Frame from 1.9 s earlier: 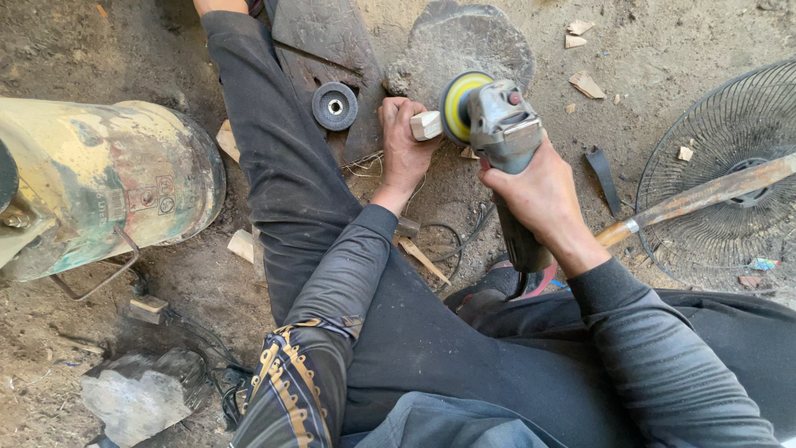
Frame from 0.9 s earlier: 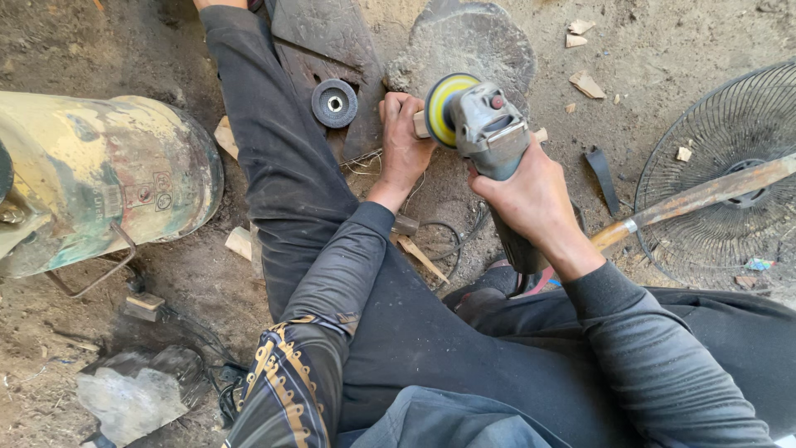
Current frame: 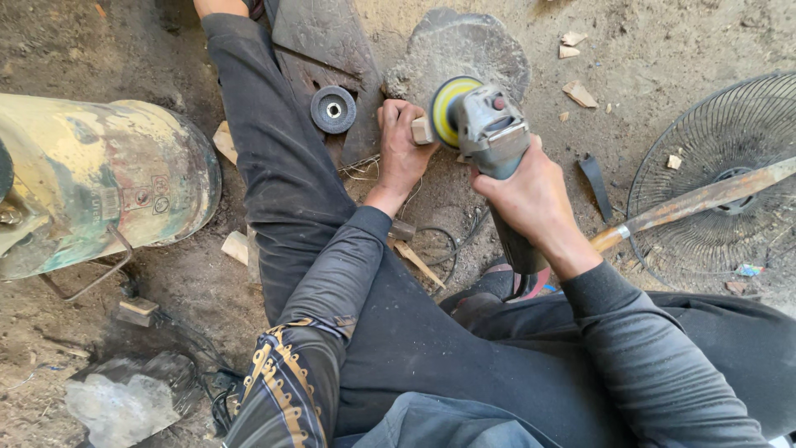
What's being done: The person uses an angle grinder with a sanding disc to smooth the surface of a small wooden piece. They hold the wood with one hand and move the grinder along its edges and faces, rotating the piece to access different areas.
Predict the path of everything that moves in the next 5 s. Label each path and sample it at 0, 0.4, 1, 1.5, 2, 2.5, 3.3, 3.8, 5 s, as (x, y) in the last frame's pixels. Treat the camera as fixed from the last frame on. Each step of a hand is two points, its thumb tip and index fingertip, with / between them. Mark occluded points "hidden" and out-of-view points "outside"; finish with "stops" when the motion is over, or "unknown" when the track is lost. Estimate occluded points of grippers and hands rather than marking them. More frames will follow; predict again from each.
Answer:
angle grinder with yellow disc: (499, 154) (492, 161) (492, 166) (501, 162) (492, 161) (500, 157) (498, 160) (506, 154) (648, 247)
pale curved wooden handle: (424, 131) (419, 129) (418, 130) (425, 131) (417, 131) (422, 130) (421, 127) (439, 122) (421, 182)
left hand: (440, 133)/(423, 114) (436, 130)/(422, 113) (432, 132)/(422, 116) (440, 135)/(420, 119) (435, 133)/(421, 116) (440, 133)/(421, 118) (444, 132)/(423, 117) (445, 131)/(424, 110) (449, 169)/(415, 152)
right hand: (475, 174)/(504, 143) (469, 178)/(500, 149) (469, 187)/(497, 154) (477, 182)/(508, 147) (470, 183)/(499, 152) (473, 178)/(504, 148) (475, 185)/(503, 153) (480, 174)/(495, 143) (606, 261)/(632, 219)

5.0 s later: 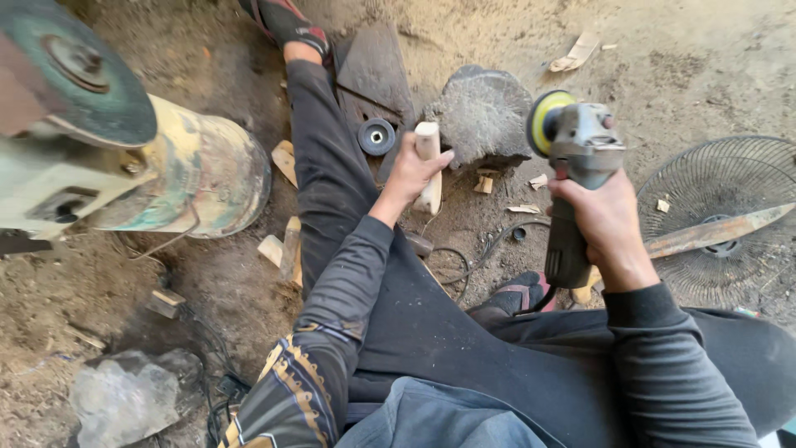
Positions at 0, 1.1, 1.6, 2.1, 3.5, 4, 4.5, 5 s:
angle grinder with yellow disc: (581, 172) outside (598, 149) (670, 204) (555, 182) (566, 195) (529, 183) (516, 167)
pale curved wooden handle: (428, 164) (467, 200) (412, 169) (488, 168) (467, 160) (459, 161) (465, 153) (462, 152)
left hand: (449, 154)/(424, 142) (465, 153)/(480, 165) (396, 157)/(416, 168) (466, 156)/(489, 166) (440, 156)/(441, 156) (436, 164)/(435, 167) (453, 171)/(444, 149) (461, 166)/(454, 142)
right hand: (554, 183)/(570, 156) outside (573, 152)/(583, 136) (643, 202)/(663, 187) (528, 197)/(560, 174) (538, 207)/(563, 185) (516, 200)/(550, 180) (505, 188)/(538, 163)

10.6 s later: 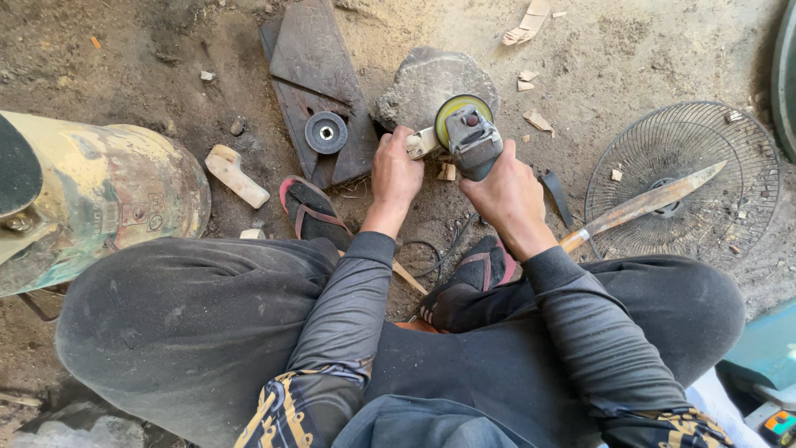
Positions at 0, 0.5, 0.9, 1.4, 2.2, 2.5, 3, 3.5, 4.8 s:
angle grinder with yellow disc: (476, 159) (475, 162) (477, 160) (488, 154) (478, 159) (477, 160) (539, 148) (529, 173) (475, 186)
pale curved wooden handle: (427, 142) (425, 143) (426, 142) (434, 136) (423, 141) (424, 141) (448, 135) (439, 149) (418, 157)
left hand: (413, 161)/(409, 135) (413, 159)/(410, 135) (411, 158)/(409, 136) (410, 157)/(409, 133) (412, 156)/(410, 133) (411, 156)/(409, 132) (415, 163)/(416, 134) (421, 171)/(404, 141) (405, 143)/(416, 153)
right hand: (465, 181)/(502, 157) (463, 185)/(498, 160) (466, 183)/(503, 157) (477, 179)/(516, 151) (465, 181)/(500, 156) (464, 183)/(499, 158) (517, 167)/(555, 145) (506, 190)/(539, 161) (465, 210)/(496, 181)

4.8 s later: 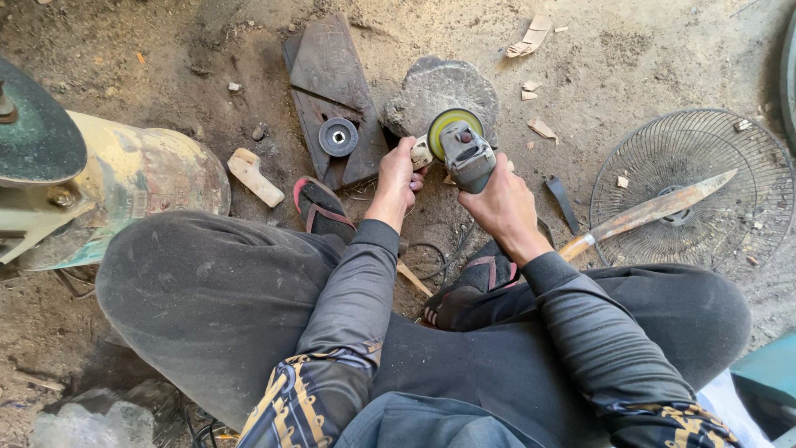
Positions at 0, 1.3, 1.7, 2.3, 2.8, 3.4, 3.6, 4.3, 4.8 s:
angle grinder with yellow disc: (474, 172) (474, 168) (473, 166) (471, 165) (473, 162) (472, 170) (472, 170) (474, 174) (499, 173)
pale curved wooden handle: (423, 151) (417, 140) (417, 139) (418, 139) (422, 138) (419, 140) (419, 140) (422, 142) (439, 143)
left hand: (411, 137)/(421, 147) (404, 124)/(415, 129) (403, 124)/(416, 129) (404, 124)/(415, 129) (404, 126)/(414, 131) (404, 126)/(412, 131) (404, 126)/(412, 132) (405, 131)/(413, 135) (416, 144)/(421, 136)
right hand: (464, 194)/(494, 168) (461, 190)/(488, 162) (459, 187)/(487, 160) (460, 186)/(488, 160) (462, 184)/(494, 159) (461, 191)/(491, 166) (461, 192)/(492, 165) (462, 196)/(495, 172) (485, 196)/(518, 174)

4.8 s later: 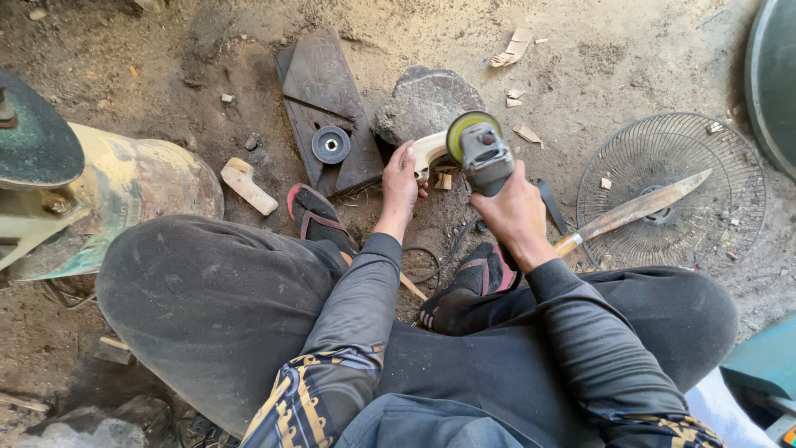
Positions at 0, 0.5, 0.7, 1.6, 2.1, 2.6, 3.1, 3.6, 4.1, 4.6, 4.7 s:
angle grinder with yellow disc: (489, 172) (470, 180) (480, 176) (473, 185) (474, 186) (483, 184) (493, 178) (477, 183) (477, 183) (539, 165) (568, 164)
left hand: (409, 149)/(414, 142) (409, 150)/(412, 146) (410, 149)/(412, 145) (412, 153)/(413, 147) (412, 153)/(413, 146) (413, 152)/(413, 146) (413, 151)/(412, 144) (412, 151)/(411, 143) (413, 149)/(412, 141) (419, 155)/(414, 139) (424, 162)/(416, 143)
right hand: (477, 194)/(507, 173) (463, 204)/(492, 181) (470, 200)/(501, 178) (466, 208)/(496, 184) (468, 209)/(498, 184) (473, 209)/(504, 187) (481, 203)/(514, 181) (470, 207)/(499, 184) (470, 207)/(499, 183) (518, 183)/(555, 168) (540, 182)/(578, 167)

